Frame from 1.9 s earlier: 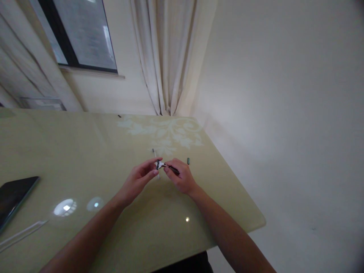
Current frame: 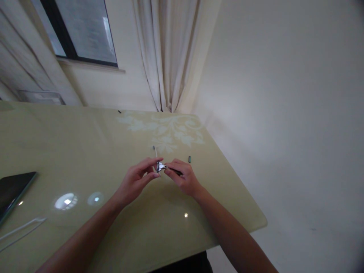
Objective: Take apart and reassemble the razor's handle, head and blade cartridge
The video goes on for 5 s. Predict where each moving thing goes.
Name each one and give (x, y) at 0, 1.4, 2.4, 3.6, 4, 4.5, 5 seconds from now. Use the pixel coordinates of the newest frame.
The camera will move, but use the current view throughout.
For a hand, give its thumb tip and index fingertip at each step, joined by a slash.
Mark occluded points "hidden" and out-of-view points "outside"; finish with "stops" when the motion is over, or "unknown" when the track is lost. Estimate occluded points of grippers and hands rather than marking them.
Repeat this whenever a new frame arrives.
black and silver razor handle with head: (169, 169) (175, 161) (199, 152) (202, 159) stops
pale toothbrush: (156, 155) (156, 155) (154, 162) (210, 143) (192, 147) (177, 156) (175, 157)
razor blade cartridge: (189, 159) (189, 159) (189, 159) (186, 156) (173, 163) (169, 166) (168, 166)
left hand: (160, 172)/(163, 159) (157, 167)/(157, 160) (152, 168)/(147, 176) (185, 159)/(186, 152) (172, 166)/(172, 160) (168, 169)/(168, 162) (169, 169)/(169, 161)
right hand: (165, 170)/(160, 170) (169, 162)/(166, 162) (196, 151)/(196, 153) (206, 142)/(198, 153) (185, 148)/(181, 155) (169, 161)/(168, 167) (169, 164)/(169, 169)

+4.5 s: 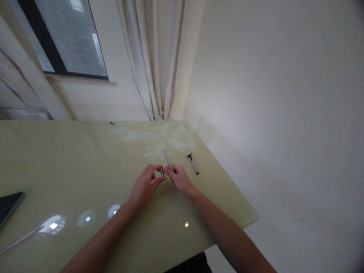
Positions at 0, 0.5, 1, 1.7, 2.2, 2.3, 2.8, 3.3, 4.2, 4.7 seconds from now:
pale toothbrush: (168, 162) (167, 163) (171, 162) (169, 168) (162, 173) (163, 171) (163, 171) (163, 170) (164, 173) (164, 173)
razor blade cartridge: (162, 173) (161, 173) (166, 176) (152, 167) stops
left hand: (162, 176)/(162, 169) (163, 176)/(162, 167) (165, 178)/(164, 177) (156, 171)/(150, 165) (153, 172)/(149, 165) stops
right hand: (162, 168)/(161, 174) (162, 170)/(163, 176) (167, 171)/(169, 174) (169, 165)/(166, 174) (166, 170)/(162, 174) (167, 169)/(163, 173) (166, 169)/(163, 173) (166, 168)/(163, 173) (166, 171)/(164, 177) (166, 171)/(165, 177)

